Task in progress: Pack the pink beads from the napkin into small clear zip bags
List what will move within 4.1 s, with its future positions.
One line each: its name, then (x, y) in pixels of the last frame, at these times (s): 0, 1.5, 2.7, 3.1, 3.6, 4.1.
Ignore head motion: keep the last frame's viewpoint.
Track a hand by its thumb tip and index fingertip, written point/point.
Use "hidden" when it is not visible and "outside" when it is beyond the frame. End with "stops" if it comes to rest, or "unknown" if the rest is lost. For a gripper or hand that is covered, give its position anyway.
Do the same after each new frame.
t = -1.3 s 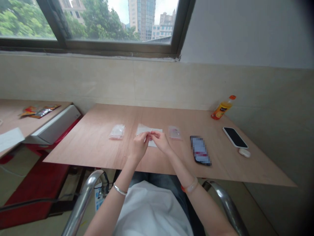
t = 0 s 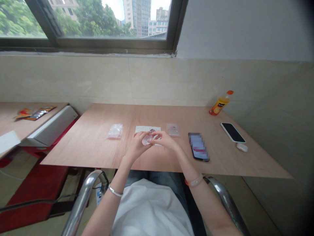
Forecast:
small clear zip bag: (147, 139) (142, 140) (140, 133) (140, 133) (142, 133) (138, 133)
left hand: (152, 142)/(152, 133) (147, 143)/(145, 134) (146, 135)/(140, 125) (148, 135)/(143, 124) (149, 134)/(143, 123) (144, 134)/(138, 124)
right hand: (149, 141)/(148, 139) (145, 138)/(145, 138) (159, 131)/(158, 132) (159, 125)/(158, 125) (151, 125)/(150, 125) (156, 130)/(152, 129)

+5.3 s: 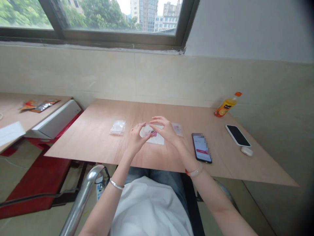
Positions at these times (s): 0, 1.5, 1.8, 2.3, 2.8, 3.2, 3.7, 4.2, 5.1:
right hand: (152, 124)/(151, 124) (152, 127)/(151, 126) (156, 127)/(155, 126) (155, 136)/(155, 136) (159, 128)/(159, 129) (151, 130)/(149, 130) (152, 122)/(152, 121) (151, 122)/(152, 119) (149, 125)/(152, 131)

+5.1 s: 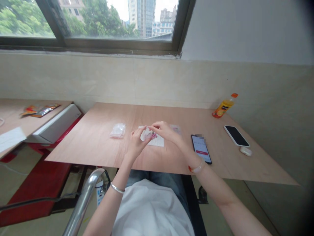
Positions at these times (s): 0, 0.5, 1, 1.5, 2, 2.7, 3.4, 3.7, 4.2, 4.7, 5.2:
small clear zip bag: (146, 135) (149, 138) (152, 137) (153, 137) (155, 139) (156, 141) (156, 138) (157, 137) (157, 138) (157, 140) (158, 147)
left hand: (151, 137)/(148, 127) (150, 135)/(145, 125) (146, 129)/(147, 131) (148, 129)/(149, 132) (152, 131)/(153, 132) (157, 135)/(158, 137) (152, 131)/(151, 132) (153, 131)/(152, 131) (155, 132)/(154, 133) (156, 134)/(156, 137) (157, 136)/(156, 139)
right hand: (149, 128)/(152, 134) (153, 133)/(154, 136) (158, 131)/(158, 127) (159, 132)/(157, 123) (158, 132)/(155, 128) (158, 136)/(159, 139) (160, 133)/(160, 135) (163, 132)/(162, 132) (162, 133)/(160, 134) (160, 134)/(158, 137) (157, 137)/(157, 142)

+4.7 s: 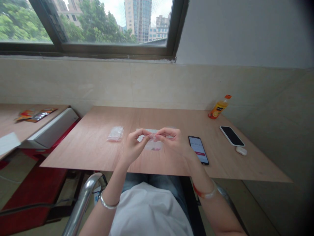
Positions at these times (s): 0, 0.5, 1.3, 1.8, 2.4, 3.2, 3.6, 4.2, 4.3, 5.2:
small clear zip bag: (154, 142) (155, 149) (156, 144) (169, 132) (174, 132) (172, 134) stops
small clear zip bag: hidden hidden hidden hidden hidden hidden (116, 132) (113, 134) (112, 134) (149, 132)
left hand: (153, 136)/(152, 138) (153, 138)/(153, 141) (153, 136)/(151, 139) (164, 129)/(165, 130) (169, 141)/(173, 143) (116, 130)/(113, 127) (114, 138)/(110, 138) unknown
right hand: (156, 136)/(154, 139) (153, 139)/(153, 144) (157, 139)/(157, 141) (171, 134)/(172, 135) (181, 140)/(179, 142) (161, 134)/(157, 134) (134, 141)/(130, 139) (130, 142)/(127, 141) (133, 142)/(130, 142) (153, 135)/(149, 131)

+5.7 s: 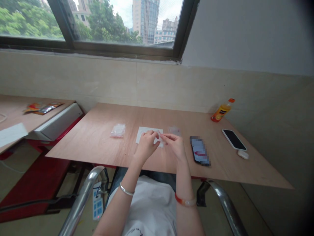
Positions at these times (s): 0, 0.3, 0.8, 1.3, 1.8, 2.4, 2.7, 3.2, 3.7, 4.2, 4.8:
small clear zip bag: (160, 136) (164, 140) (165, 139) (166, 140) (165, 135) (164, 136) (163, 136) (164, 131) (164, 142) (159, 142) (149, 136)
left hand: (158, 141)/(159, 140) (162, 143)/(163, 142) (165, 140)/(168, 139) (165, 139)/(167, 138) (164, 139)/(163, 140) (162, 139)/(163, 140) (163, 138)/(162, 142) (162, 140)/(163, 143) (166, 148)/(168, 134) (163, 146)/(164, 133) (153, 139)/(149, 128)
right hand: (161, 135)/(160, 136) (165, 136)/(164, 137) (165, 136)/(165, 138) (166, 136)/(165, 139) (163, 137)/(163, 143) (162, 137)/(160, 142) (163, 134)/(162, 142) (168, 137)/(172, 137) (165, 141)/(169, 141) (159, 143)/(159, 138) (157, 134)/(156, 133)

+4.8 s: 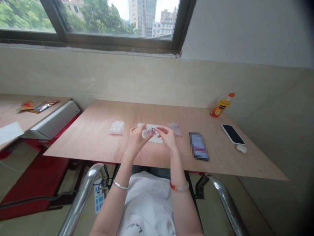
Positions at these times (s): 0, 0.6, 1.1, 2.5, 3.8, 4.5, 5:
small clear zip bag: (148, 132) (139, 133) (140, 133) (141, 130) (142, 132) (144, 133) (145, 134)
left hand: (152, 135)/(148, 125) (143, 134)/(139, 126) (144, 137)/(140, 127) (146, 133)/(141, 122) (148, 133)/(143, 124) (150, 135)/(144, 126) (150, 135)/(146, 126)
right hand: (156, 130)/(155, 129) (147, 135)/(148, 136) (149, 134)/(149, 135) (158, 135)/(157, 135) (155, 135)/(154, 133) (158, 130)/(158, 132) (150, 130)/(148, 128)

